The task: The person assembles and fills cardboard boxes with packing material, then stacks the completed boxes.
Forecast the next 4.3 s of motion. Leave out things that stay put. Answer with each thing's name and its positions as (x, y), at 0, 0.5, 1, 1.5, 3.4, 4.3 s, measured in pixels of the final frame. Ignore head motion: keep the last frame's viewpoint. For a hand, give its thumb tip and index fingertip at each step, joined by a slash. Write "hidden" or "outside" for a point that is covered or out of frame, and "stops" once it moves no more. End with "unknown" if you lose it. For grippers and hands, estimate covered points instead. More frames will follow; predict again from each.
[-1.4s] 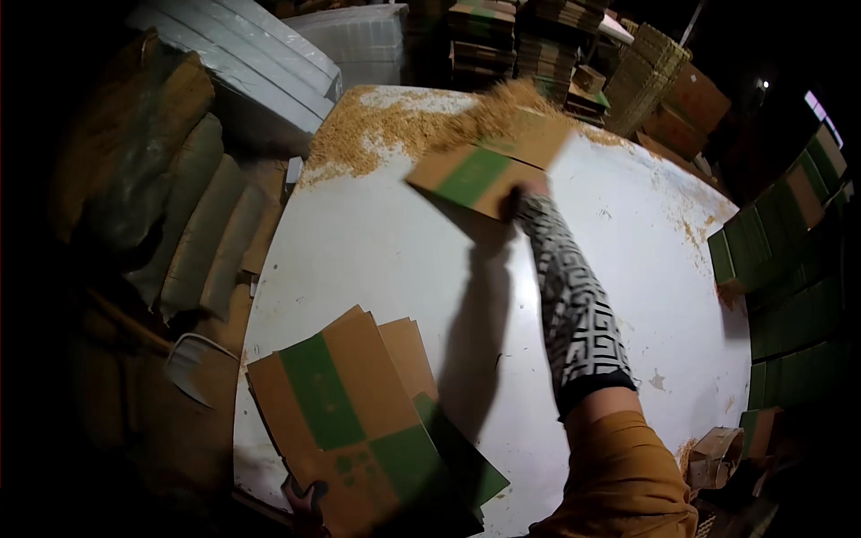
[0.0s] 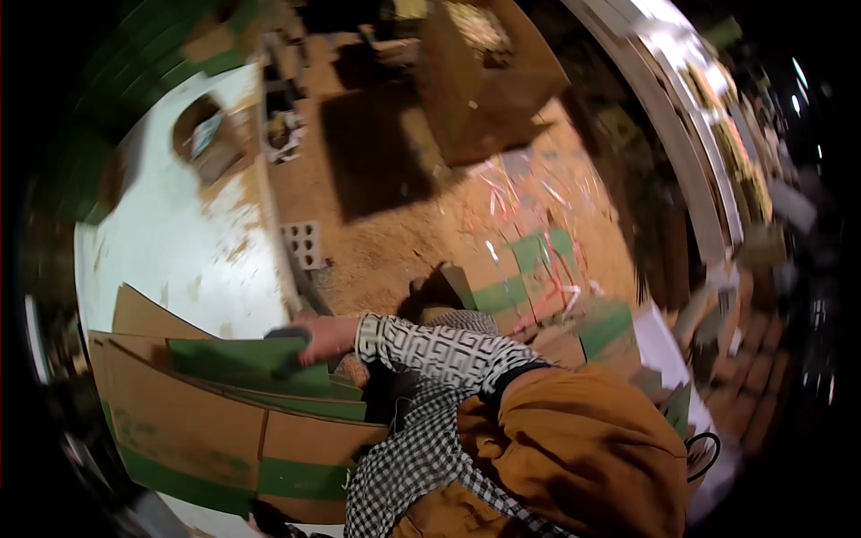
stack of flattened brown and green cartons: (222, 424) (454, 166) (535, 238) (523, 234) hidden hidden
left hand: (255, 503)/(250, 491) (371, 195)/(375, 187) (470, 163)/(470, 158) (230, 164)/(200, 161) (278, 12)/(264, 9) outside
right hand: (305, 365)/(278, 328) (526, 245)/(523, 218) (543, 296)/(553, 294) (487, 219)/(496, 216) (390, 54)/(391, 56) outside

